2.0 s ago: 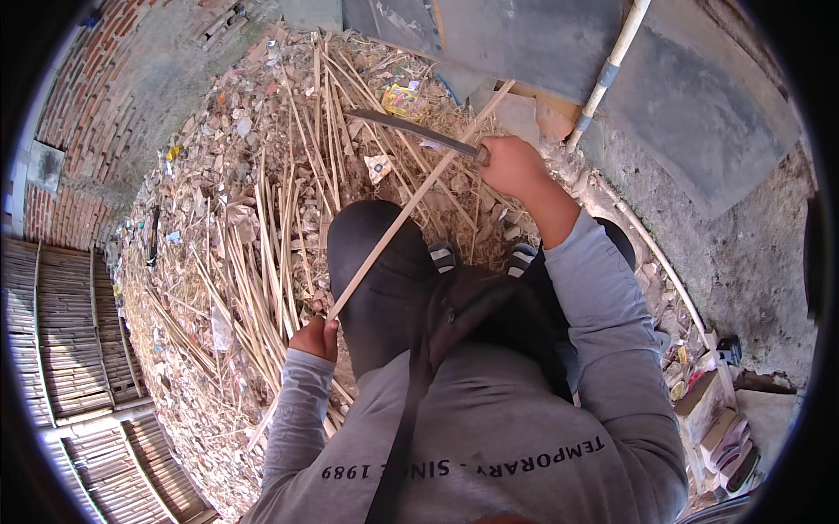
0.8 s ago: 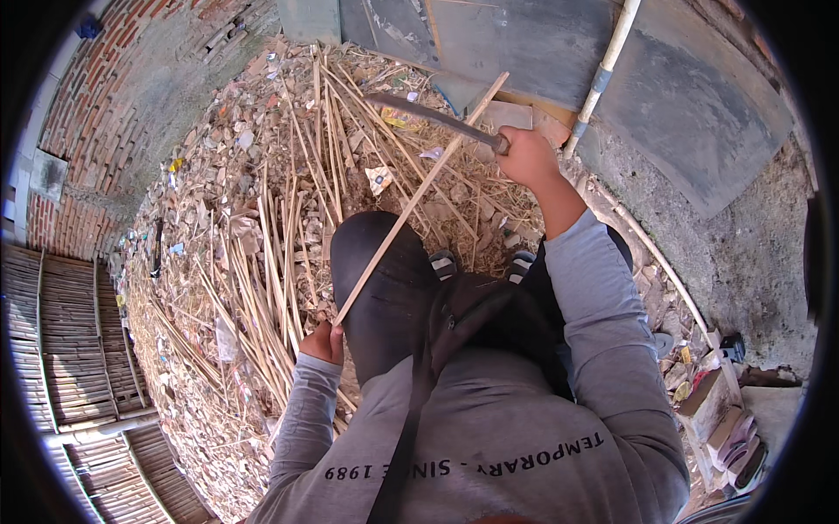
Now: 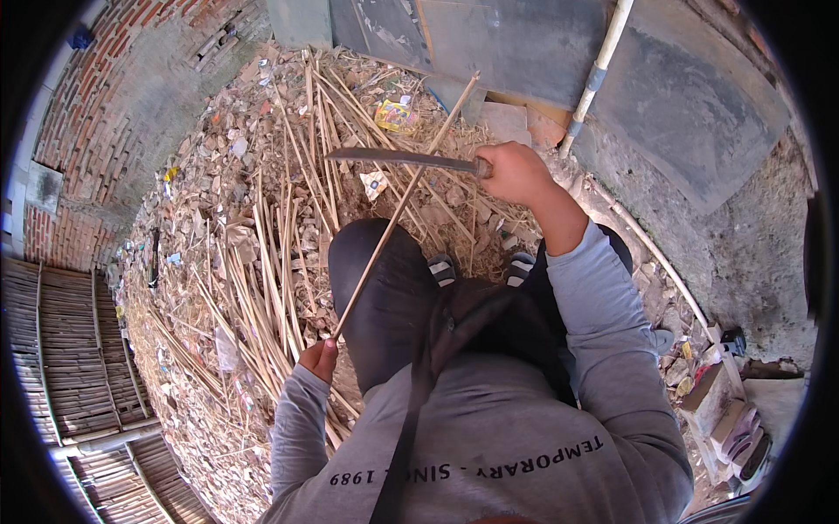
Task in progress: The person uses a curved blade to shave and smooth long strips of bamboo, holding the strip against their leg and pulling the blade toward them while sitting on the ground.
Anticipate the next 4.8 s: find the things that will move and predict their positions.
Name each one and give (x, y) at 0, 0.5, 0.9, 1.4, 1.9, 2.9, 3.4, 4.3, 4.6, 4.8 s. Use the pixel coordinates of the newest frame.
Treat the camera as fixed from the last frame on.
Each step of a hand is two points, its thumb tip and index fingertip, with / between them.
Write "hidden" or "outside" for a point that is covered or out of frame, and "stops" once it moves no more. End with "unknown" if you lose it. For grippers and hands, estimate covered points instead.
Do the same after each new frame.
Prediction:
long curved machete: (419, 159) (404, 196) (420, 166) (411, 201) (425, 172) (429, 155) (427, 147) (494, 103) (450, 144) (449, 132)
long bamboo strip: (383, 241) (389, 251) (392, 251) (398, 253) (399, 250) (397, 249) stops
left hand: (331, 339)/(335, 358) (341, 337)/(337, 351) (340, 337)/(335, 350) (343, 340)/(334, 354) (347, 339)/(335, 353) (348, 336)/(333, 347) (349, 334)/(336, 345) (328, 336)/(319, 346) (331, 336)/(320, 344) (344, 331)/(329, 337)
right hand: (484, 178)/(484, 167) (477, 198)/(473, 187) (487, 189)/(483, 178) (486, 199)/(480, 191) (494, 195)/(490, 187) (497, 187)/(494, 172) (491, 177)/(490, 166) (526, 147)/(531, 140) (509, 163)/(511, 150) (489, 170)/(497, 158)

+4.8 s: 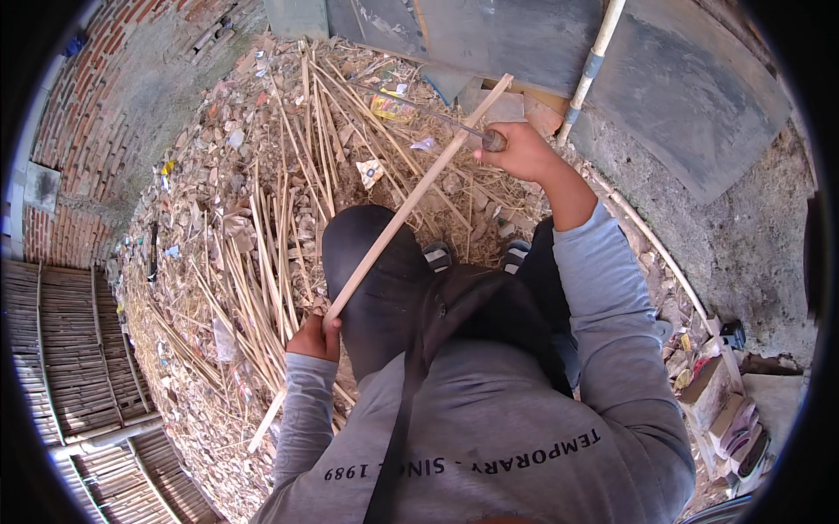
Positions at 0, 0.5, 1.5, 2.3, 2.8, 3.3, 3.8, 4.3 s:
long curved machete: (439, 118) (413, 119) (458, 59) (385, 166) (379, 208) (391, 134) (382, 186) (371, 203)
long bamboo strip: (389, 231) (396, 228) (403, 208) (413, 189) (405, 194) (397, 195) (400, 204) (393, 199)
left hand: (337, 320)/(322, 327) (354, 307)/(339, 312) (334, 369)/(318, 365) (346, 337)/(338, 343) (348, 334)/(339, 346) (348, 324)/(338, 337) stops
right hand: (479, 155)/(488, 144) (461, 174)/(463, 159) (458, 136)/(454, 130) (454, 181)/(454, 163) (455, 203)/(451, 188) (455, 168)/(455, 157) (451, 197)/(449, 185) (442, 205)/(440, 197)

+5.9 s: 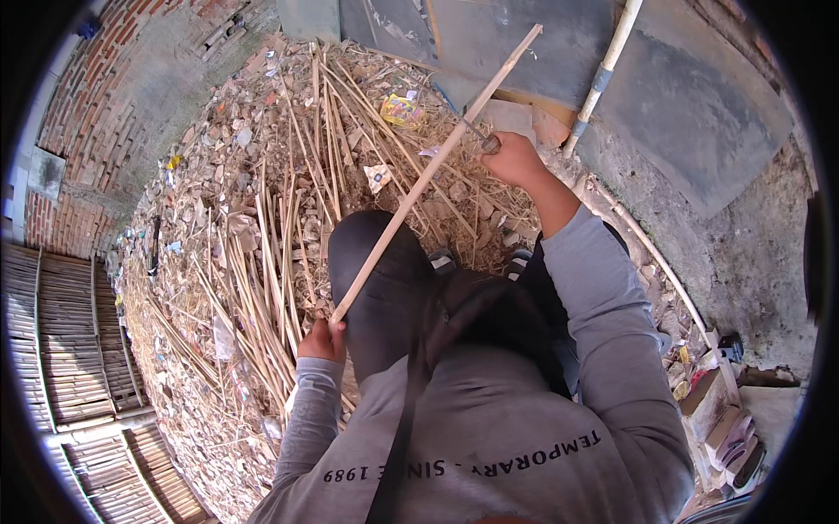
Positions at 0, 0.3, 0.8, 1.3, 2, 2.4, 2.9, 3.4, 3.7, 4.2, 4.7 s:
long curved machete: (461, 118) (481, 70) (465, 71) (394, 158) (398, 196) (404, 178) (408, 161) (427, 140) (425, 137) (398, 168) (399, 155)
long bamboo strip: (410, 198) (427, 197) (423, 198) (391, 203) (399, 225) (403, 224) (400, 216) (398, 217) (402, 211) (396, 209) (394, 206)
left hand: (342, 323)/(327, 331) (338, 337)/(325, 345) (349, 337)/(334, 337) (333, 338)/(330, 347) (322, 331)/(323, 341) stops
right hand: (478, 157)/(487, 148) (474, 142)/(479, 141) (462, 151)/(467, 152) (455, 187)/(462, 170) (460, 199)/(461, 183) (475, 193)/(471, 182) (469, 188)/(470, 176) (485, 174)/(479, 164) (480, 172)/(479, 161) (462, 190)/(459, 177) (469, 182)/(467, 169)

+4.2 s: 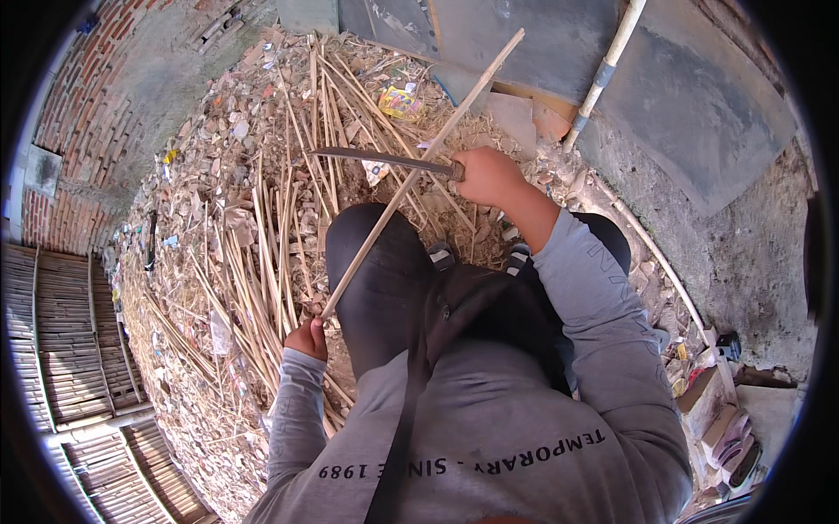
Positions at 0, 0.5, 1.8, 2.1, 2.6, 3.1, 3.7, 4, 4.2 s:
long curved machete: (397, 160) (398, 146) (486, 68) (473, 76) (415, 123) (387, 180) (421, 132) (402, 162) (432, 130)
long bamboo strip: (395, 202) (393, 198) (403, 200) (407, 191) (396, 214) (395, 214) (396, 222) stops
left hand: (317, 317)/(317, 331) (318, 322)/(319, 333) (311, 341)/(319, 358) (320, 334)/(320, 333) (339, 334)/(332, 338) (339, 329)/(329, 342) (337, 325)/(326, 340) stops
right hand: (462, 183)/(459, 170) (469, 174)/(467, 162) (463, 137)/(470, 135) (454, 145)/(455, 145) (452, 167)/(459, 155) (456, 198)/(458, 187) (479, 171)/(475, 161) (467, 184)/(466, 171) (481, 167)/(479, 159)

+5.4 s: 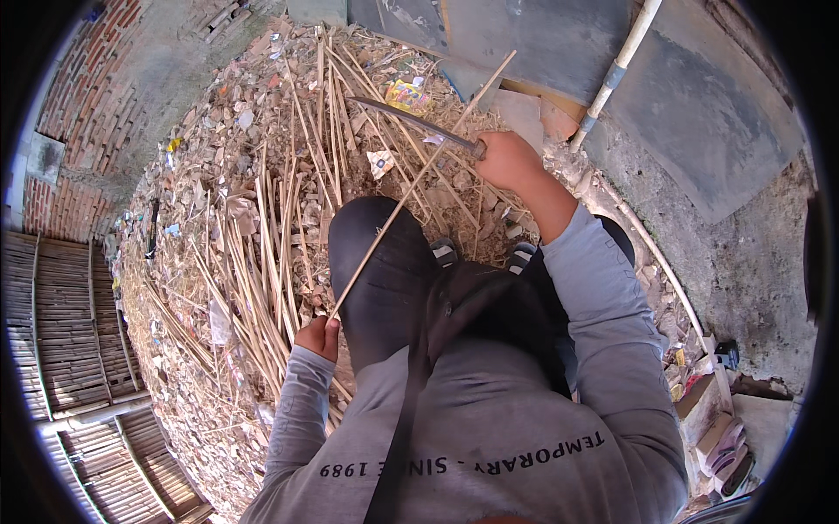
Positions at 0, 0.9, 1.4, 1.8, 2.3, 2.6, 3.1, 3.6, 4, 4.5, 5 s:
long curved machete: (425, 124) (403, 150) (431, 121) (434, 131) (411, 149) (424, 139) (438, 116) (433, 134) (431, 139) (473, 71) (471, 85)
long bamboo strip: (396, 212) (383, 199) (388, 210) (398, 215) (386, 207) (385, 205) (387, 218) (388, 212) (388, 209) (384, 215) (383, 220)
left hand: (336, 318)/(327, 332) (331, 313)/(332, 331) (324, 322)/(324, 339) (328, 330)/(331, 351) (326, 325)/(329, 344) (327, 321)/(328, 341) (325, 332)/(325, 353) (324, 324)/(323, 342) (325, 327)/(322, 337) (316, 330)/(314, 341) (313, 332)/(309, 342)
right hand: (481, 164)/(478, 153) (462, 182)/(464, 166) (481, 163)/(483, 150) (489, 168)/(487, 157) (471, 179)/(473, 166) (482, 171)/(479, 163) (485, 162)/(487, 150) (485, 168)/(486, 160) (488, 170)/(487, 162) (508, 138)/(508, 130) (500, 141)/(504, 133)

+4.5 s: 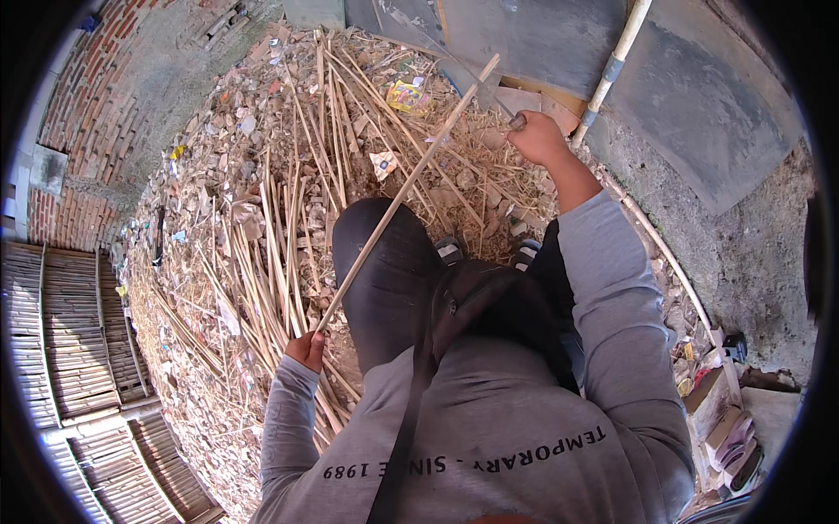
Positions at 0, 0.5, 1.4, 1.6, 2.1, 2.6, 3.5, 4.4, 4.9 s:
long curved machete: (469, 71) (467, 85) (507, 55) (504, 57) (516, 50) (527, 47) (433, 177) (464, 104) (441, 139)
long bamboo strip: (387, 217) (386, 222) (389, 227) (387, 229) (397, 225) (386, 215) (394, 214) (414, 227) (414, 238)
left hand: (323, 333)/(321, 344) (320, 336)/(317, 345) (317, 336)/(308, 339) (314, 337)/(302, 340) (340, 307)/(325, 297) (335, 315)/(336, 315) (354, 308)/(351, 322) (352, 318)/(351, 332) (355, 321)/(347, 327)
right hand: (507, 136)/(507, 128) (499, 140)/(502, 131) (493, 120)/(496, 120) (491, 118)/(491, 117) (496, 114)/(497, 112) (503, 106)/(505, 106) (500, 193)/(501, 176) (510, 147)/(519, 136) (494, 172)/(499, 162)

